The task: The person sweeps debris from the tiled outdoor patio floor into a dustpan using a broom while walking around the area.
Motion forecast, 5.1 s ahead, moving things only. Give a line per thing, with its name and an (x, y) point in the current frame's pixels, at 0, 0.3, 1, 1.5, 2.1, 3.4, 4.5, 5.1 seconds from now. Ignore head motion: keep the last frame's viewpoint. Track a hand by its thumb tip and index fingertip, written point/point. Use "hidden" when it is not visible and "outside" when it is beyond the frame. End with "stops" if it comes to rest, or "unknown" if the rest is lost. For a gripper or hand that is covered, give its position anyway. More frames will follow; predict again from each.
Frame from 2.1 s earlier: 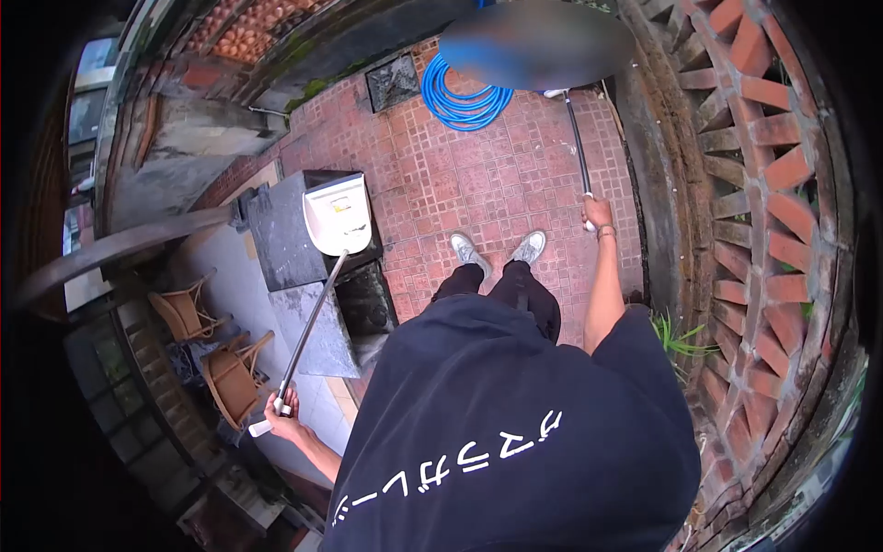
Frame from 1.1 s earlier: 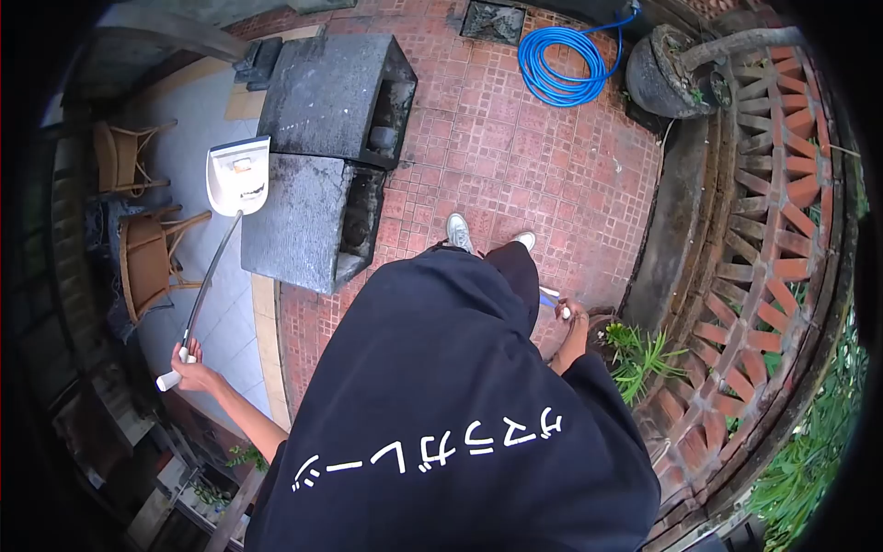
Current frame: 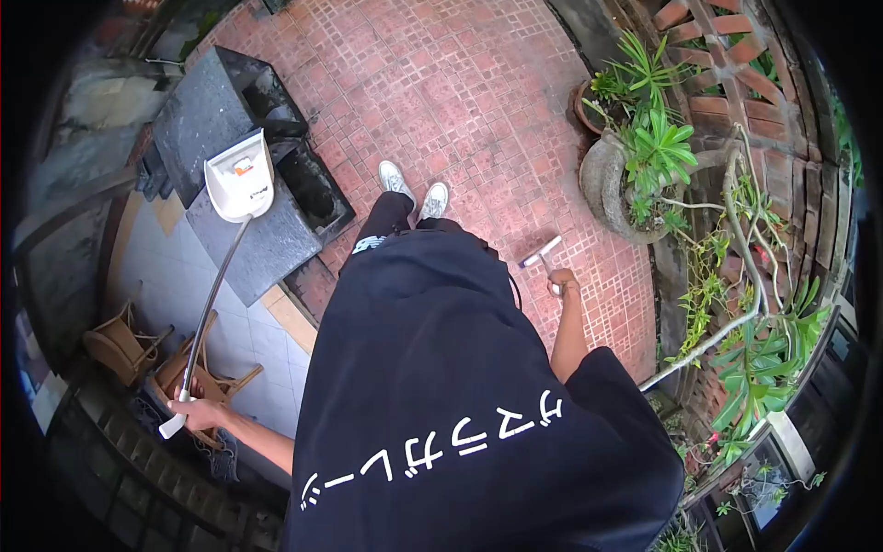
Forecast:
white long-handled dustpan: (240, 182) (237, 247) (314, 433) (400, 480) hidden (402, 470) (356, 438) (321, 415)
blue-bristled broom: (541, 251) (494, 194) (360, 302) (328, 392) (342, 324) (363, 414) (472, 419) (457, 358)
left hand: (169, 401)/(178, 384) (214, 466)/(218, 449) (384, 515)/(383, 507) (458, 521)/(459, 515) unknown
right hand: (549, 270)/(546, 272) (515, 237)/(514, 240) (426, 289)/(436, 291) (372, 378)/(374, 369) (401, 325)/(402, 317) (397, 404)/(397, 398) (476, 421)/(474, 425) (468, 414)/(467, 413)

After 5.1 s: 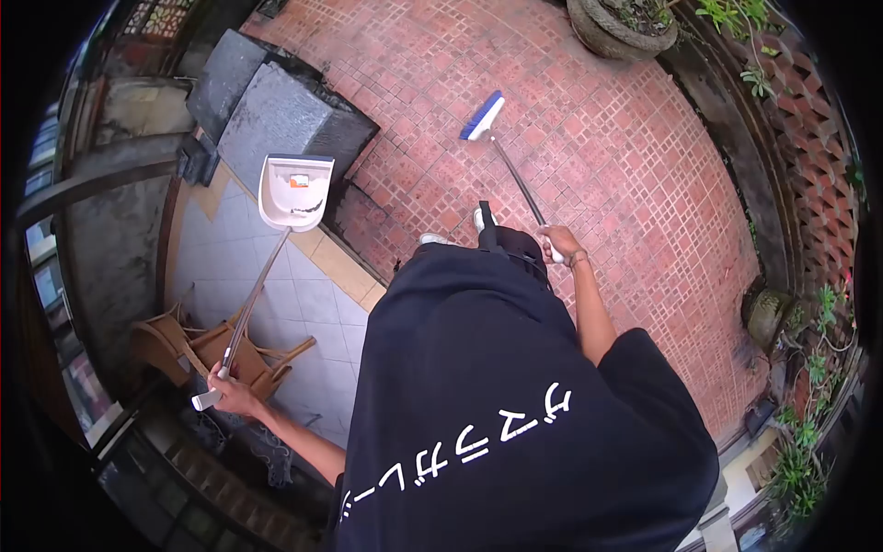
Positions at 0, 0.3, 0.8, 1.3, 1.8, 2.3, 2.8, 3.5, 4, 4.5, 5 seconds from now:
white long-handled dustpan: (294, 195) (329, 99) (363, 68) (332, 61) (280, 75) (293, 25) (337, 37) (339, 50) (360, 47) (433, 33) (467, 20)
blue-bristled broom: (484, 117) (546, 212) (460, 141) (462, 187) (473, 248) (396, 65) (468, 147) (376, 59) (496, 99) (471, 41) (533, 52)
left hand: (212, 367)/(217, 356) (182, 228)/(197, 222) (182, 117)/(196, 118) (144, 148)/(157, 141) (150, 212)/(159, 204) (183, 110)/(193, 107) (288, 47)/(287, 52) (312, 58)/(310, 57) (323, 53)/(324, 50) (381, 20)/(378, 19) (395, 0)/outside
right hand: (539, 227)/(538, 231) (546, 287)/(544, 293) (449, 212)/(450, 217) (441, 291)/(439, 296) (445, 268)/(450, 272) (412, 166)/(412, 172) (448, 177)/(460, 184) (406, 132)/(424, 136) (490, 139)/(502, 145) (474, 102)/(481, 105) (551, 124)/(559, 133)

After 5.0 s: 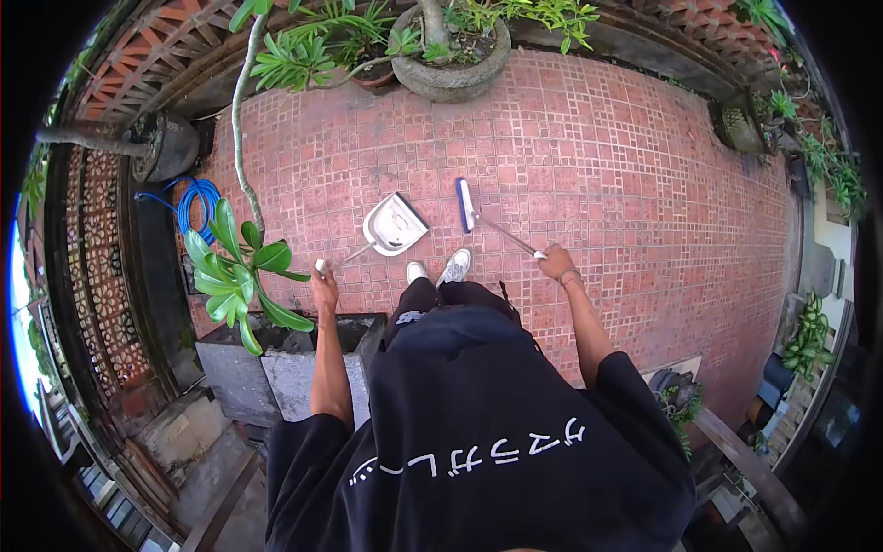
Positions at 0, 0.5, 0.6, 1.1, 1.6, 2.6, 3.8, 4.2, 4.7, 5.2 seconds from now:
white long-handled dustpan: (393, 226) (400, 153) (400, 148) (396, 140) (392, 165) (380, 154) (419, 128) (487, 98) (534, 90) (532, 100)
blue-bristled broom: (466, 204) (545, 133) (528, 122) (411, 118) (461, 88) (401, 115) (484, 98) (572, 61) (561, 54) (567, 43)
left hand: (328, 268)/(322, 261) (342, 196)/(336, 190) (344, 188)/(337, 182) (340, 169)/(334, 164) (337, 187)/(329, 180) (323, 204)/(319, 204) (371, 171)/(370, 170) (440, 133)/(435, 130) (509, 121)/(496, 119) (507, 141)/(496, 137)
right hand: (538, 259)/(546, 255) (560, 183)/(567, 183) (543, 171)/(549, 171) (467, 160)/(469, 158) (467, 149)/(470, 149) (473, 144)/(475, 147) (557, 158)/(564, 160) (613, 94)/(617, 94) (595, 91)/(592, 90) (619, 67)/(617, 68)

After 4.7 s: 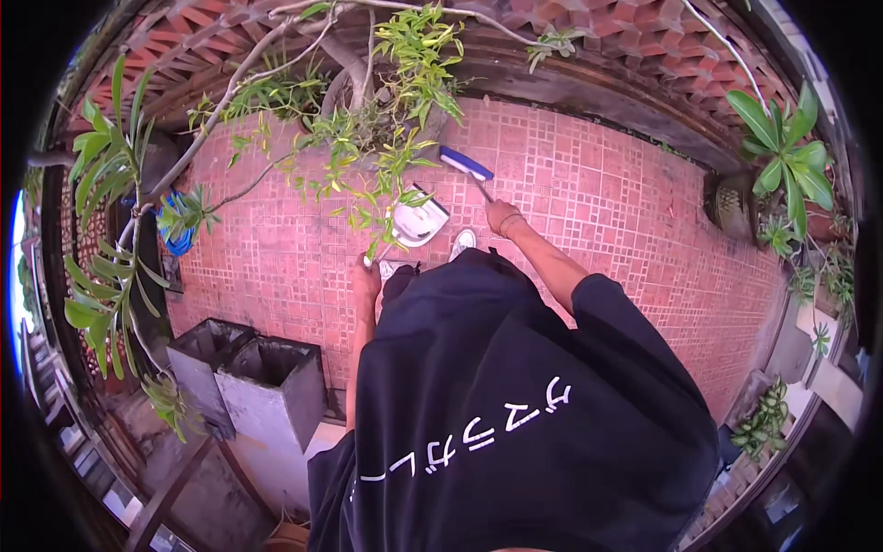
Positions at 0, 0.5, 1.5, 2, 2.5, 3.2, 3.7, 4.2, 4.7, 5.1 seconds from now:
white long-handled dustpan: (417, 218) (420, 223) (410, 237) (371, 262) (353, 284) (371, 273) (414, 227) (461, 170) (456, 182) (455, 182)
blue-bristled broom: (466, 164) (471, 154) (459, 160) (397, 210) (358, 275) (375, 264) (525, 100) (489, 127) (491, 87) (473, 148)
left hand: (374, 262)/(365, 256) (375, 277)/(367, 270) (371, 293)/(360, 289) (348, 317)/(339, 312) (339, 323)/(332, 317) (344, 321)/(339, 314) (380, 291)/(375, 282) (435, 226)/(427, 226) (426, 238)/(416, 236) (428, 244)/(419, 241)
right hand: (494, 217)/(494, 212) (533, 189)/(534, 187) (487, 219)/(488, 217) (475, 232)/(478, 227) (435, 262)/(440, 258) (461, 265)/(462, 258) (551, 147)/(552, 143) (567, 140)/(565, 137) (538, 135)/(538, 135) (541, 128)/(539, 129)

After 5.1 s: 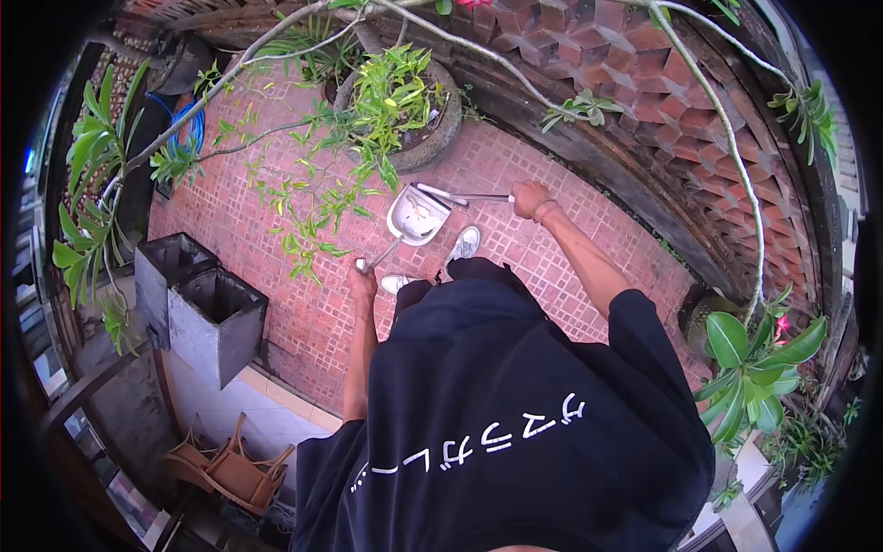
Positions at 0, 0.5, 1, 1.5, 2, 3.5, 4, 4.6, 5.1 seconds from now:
white long-handled dustpan: (417, 217) (414, 217) (406, 229) (395, 233) (390, 248) (575, 330) (655, 360) (664, 361) (661, 355)
blue-bristled broom: (441, 195) (439, 193) (454, 171) (431, 187) (404, 243) (584, 401) (637, 388) (696, 352) (673, 351)
left hand: (369, 266)/(363, 259) (369, 266)/(363, 260) (363, 284)/(357, 280) (362, 281)/(355, 277) (369, 279)/(365, 272) (529, 325)/(525, 320) (634, 348)/(635, 340) (650, 367)/(651, 360) (643, 363)/(643, 356)
right hand: (516, 200)/(516, 198) (486, 231)/(487, 230) (481, 238)/(481, 233) (485, 241)/(487, 238) (485, 297)/(489, 292) (565, 452)/(561, 454) (624, 437)/(621, 441) (680, 390)/(682, 390) (685, 400)/(684, 399)

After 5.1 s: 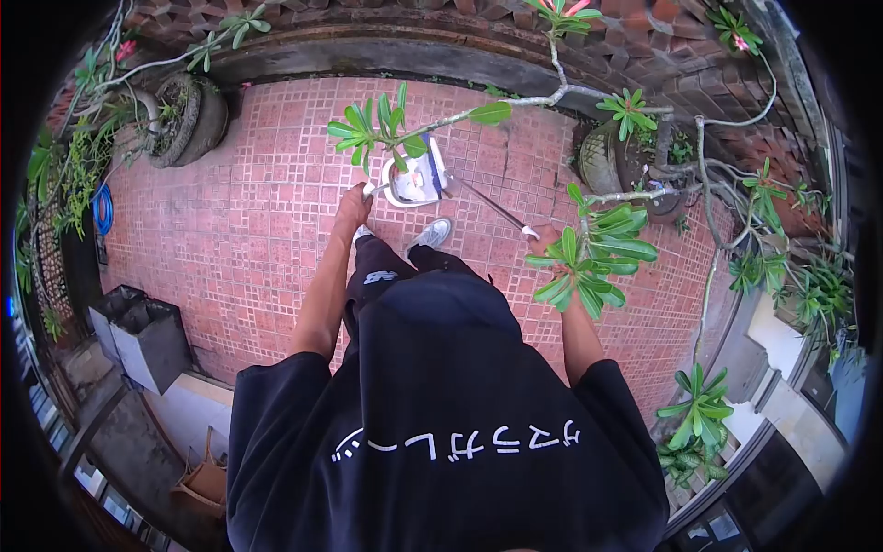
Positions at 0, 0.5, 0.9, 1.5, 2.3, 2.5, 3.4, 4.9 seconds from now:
white long-handled dustpan: (411, 177) (401, 191) (392, 193) (345, 188) (258, 165) (258, 165) (255, 165) (50, 254)
blue-bristled broom: (437, 164) (469, 177) (437, 160) (365, 181) (264, 142) (269, 110) (306, 66) (266, 147)
left hand: (370, 196)/(367, 188) (359, 215)/(357, 207) (345, 214)/(340, 205) (310, 212)/(307, 205) (247, 197)/(245, 196) (247, 194)/(246, 193) (226, 212)/(224, 210) unknown
right hand: (530, 237)/(530, 238) (501, 241)/(504, 238) (514, 235)/(515, 228) (472, 234)/(475, 229) (348, 158)/(353, 154) (341, 141)/(347, 137) (349, 115)/(355, 114) (319, 187)/(329, 180)

